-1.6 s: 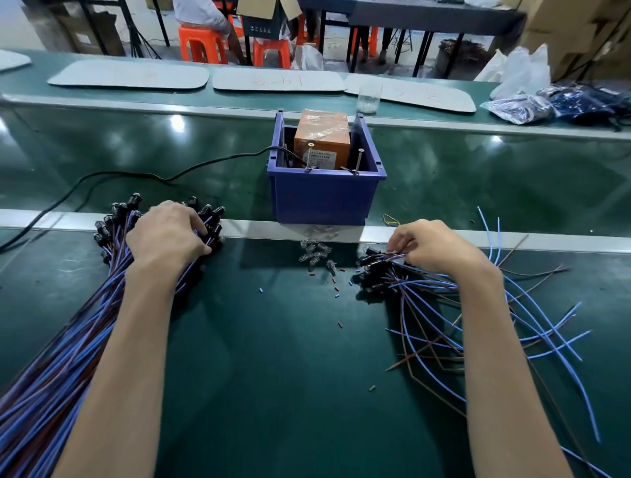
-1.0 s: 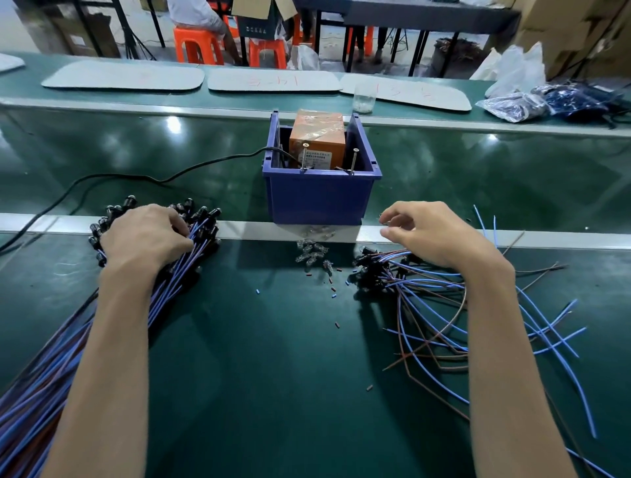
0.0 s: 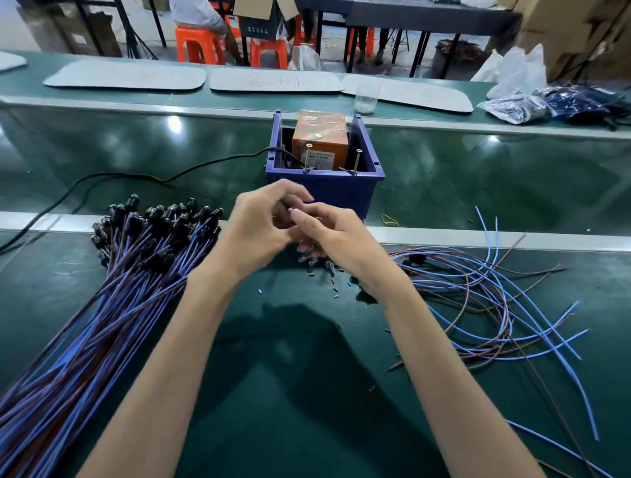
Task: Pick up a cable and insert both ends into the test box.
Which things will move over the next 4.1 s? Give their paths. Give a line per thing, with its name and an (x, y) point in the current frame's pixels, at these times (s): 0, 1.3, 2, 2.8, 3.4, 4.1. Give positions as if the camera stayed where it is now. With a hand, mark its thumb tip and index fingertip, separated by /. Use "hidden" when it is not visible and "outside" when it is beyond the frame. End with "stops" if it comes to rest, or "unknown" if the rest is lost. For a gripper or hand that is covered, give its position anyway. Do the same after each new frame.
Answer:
blue and brown cable with black bulb socket: (205, 264) (331, 241) (338, 298) (339, 299) (333, 288) (316, 300)
left hand: (306, 227)/(310, 201) (200, 183)/(232, 195) (345, 206)/(341, 229) (334, 192)/(334, 222) (324, 190)/(323, 223) (324, 197)/(330, 233)
right hand: (292, 215)/(287, 216) (435, 175)/(442, 179) (361, 177)/(363, 177) (354, 192)/(357, 195) (379, 195)/(380, 202) (355, 188)/(343, 190)

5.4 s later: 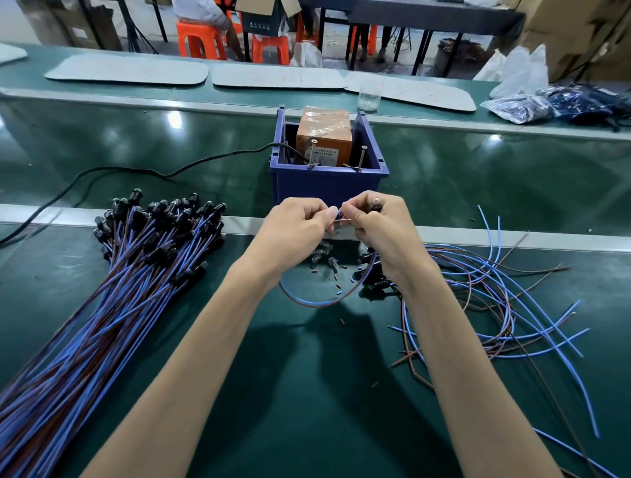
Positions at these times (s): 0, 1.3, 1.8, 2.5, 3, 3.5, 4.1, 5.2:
blue and brown cable with black bulb socket: (320, 304) (337, 309) (340, 313) (334, 309) (337, 303) (333, 289) (335, 267) (334, 265)
left hand: (333, 207)/(328, 234) (318, 212)/(331, 233) (298, 188)/(313, 186) (318, 183)/(332, 178) (338, 210)/(344, 200) (283, 197)/(300, 195) (276, 188)/(282, 178) (288, 184)/(300, 173)
right hand: (341, 207)/(345, 214) (362, 228)/(358, 240) (356, 183)/(328, 192) (316, 210)/(311, 209) (334, 202)/(333, 207) (371, 191)/(358, 204) (385, 195)/(381, 184) (381, 185)/(371, 175)

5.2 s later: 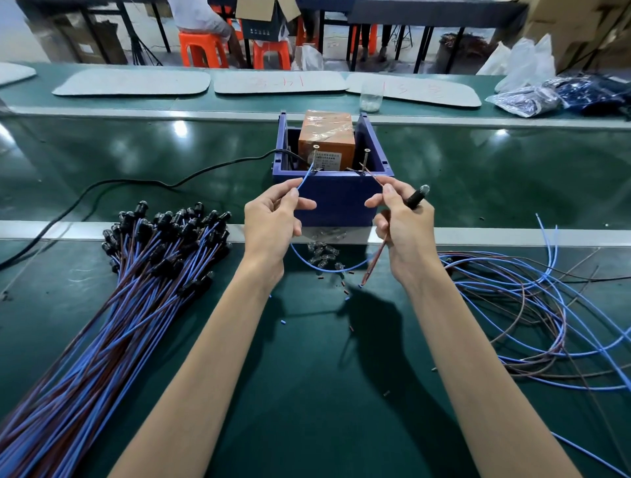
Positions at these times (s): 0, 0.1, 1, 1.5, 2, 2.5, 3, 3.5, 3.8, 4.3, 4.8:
blue and brown cable with black bulb socket: (340, 271) (340, 271) (340, 270) (340, 270) (340, 270) (340, 268) (338, 260) (339, 257) (341, 260) (339, 263) (339, 265)
left hand: (292, 191)/(303, 179) (292, 191)/(303, 180) (294, 193)/(306, 182) (292, 195)/(305, 184) (291, 195)/(304, 184) (291, 193)/(304, 182) (275, 194)/(288, 184) (281, 191)/(297, 182) (285, 193)/(302, 185) (287, 197)/(304, 188) (287, 198)/(303, 189)

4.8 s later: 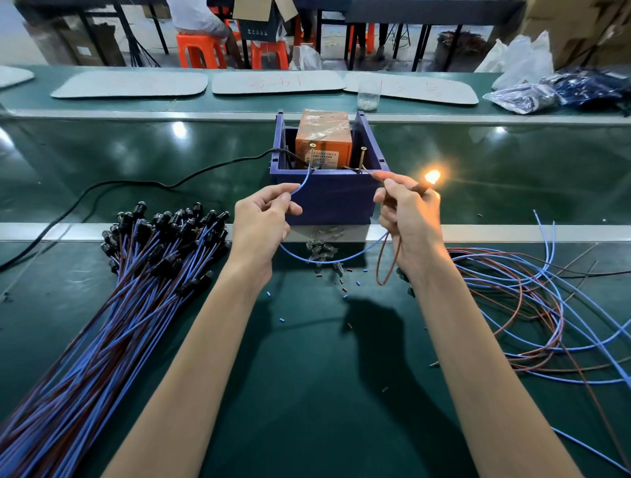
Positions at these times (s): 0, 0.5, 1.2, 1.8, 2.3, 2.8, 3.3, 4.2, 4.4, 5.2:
blue and brown cable with black bulb socket: (336, 262) (337, 262) (337, 263) (396, 275) (461, 268) (515, 263) (513, 223) stops
blue and brown cable with black bulb socket: hidden hidden hidden hidden hidden hidden (159, 333) (182, 333) (199, 302) (335, 255)
left hand: (284, 196)/(300, 187) (286, 195)/(302, 186) (285, 195)/(302, 186) (343, 246)/(339, 232) unknown
right hand: (385, 186)/(372, 176) (385, 186)/(369, 176) (386, 187)/(370, 177) (436, 135)/(398, 178) unknown

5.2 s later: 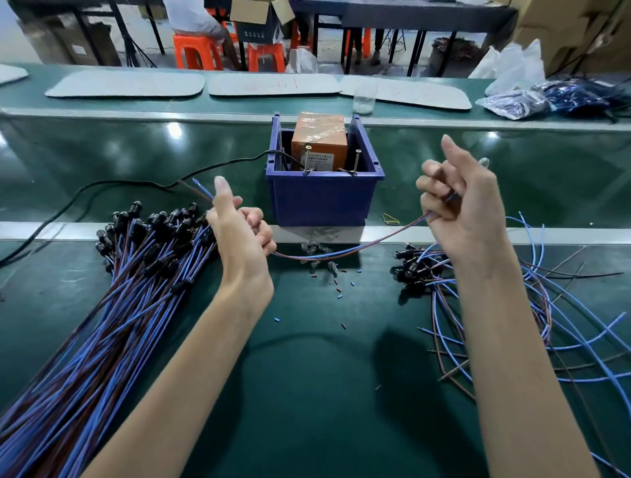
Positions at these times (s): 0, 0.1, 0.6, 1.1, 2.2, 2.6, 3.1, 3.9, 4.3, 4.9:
blue and brown cable with black bulb socket: (330, 255) (325, 256) (334, 305) (337, 305) (332, 297) (332, 305) (340, 300) (331, 302) (328, 303) (325, 306)
left hand: (215, 179)/(239, 204) (204, 177)/(237, 196) (342, 223)/(348, 252) (340, 224)/(342, 230) (331, 210)/(326, 221) (330, 209)/(321, 224) (301, 199)/(321, 208) (313, 200)/(334, 218) (321, 210)/(330, 232) (310, 210)/(317, 233)
right hand: (438, 141)/(461, 181) (421, 142)/(446, 187) (318, 209)/(317, 205) (325, 203)/(336, 202) (335, 194)/(342, 199) (331, 202)/(336, 203) (355, 183)/(359, 191) (329, 203)/(334, 211) (333, 209)/(331, 214) (350, 218)/(348, 230)

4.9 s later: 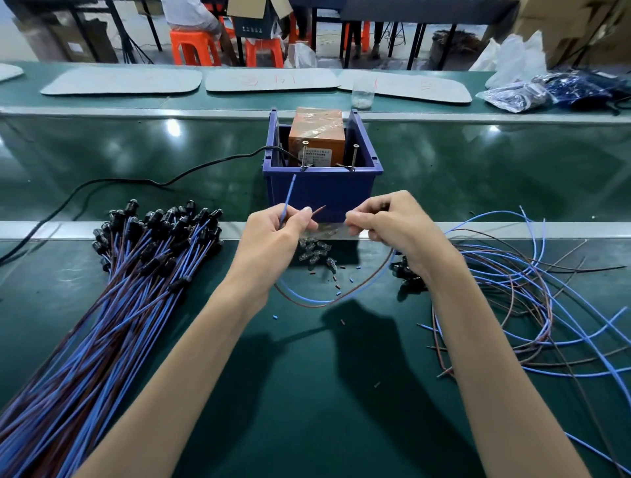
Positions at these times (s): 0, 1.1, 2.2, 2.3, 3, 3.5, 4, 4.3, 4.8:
blue and brown cable with black bulb socket: (323, 303) (328, 307) (320, 302) (320, 302) (315, 305) (315, 293) (315, 299) (320, 310) (328, 297)
left hand: (307, 207)/(314, 229) (323, 221)/(326, 237) (310, 204)/(318, 222) (310, 204)/(317, 220) (274, 186)/(288, 199) (262, 174)/(277, 168) (287, 180)/(288, 195) (292, 185)/(295, 191) (323, 209)/(328, 195)
right hand: (348, 214)/(345, 226) (322, 224)/(328, 221) (321, 204)/(322, 213) (321, 205)/(321, 213) (326, 205)/(329, 209) (319, 190)/(320, 183) (297, 204)/(284, 225) (286, 227)/(285, 224) (320, 197)/(317, 202)

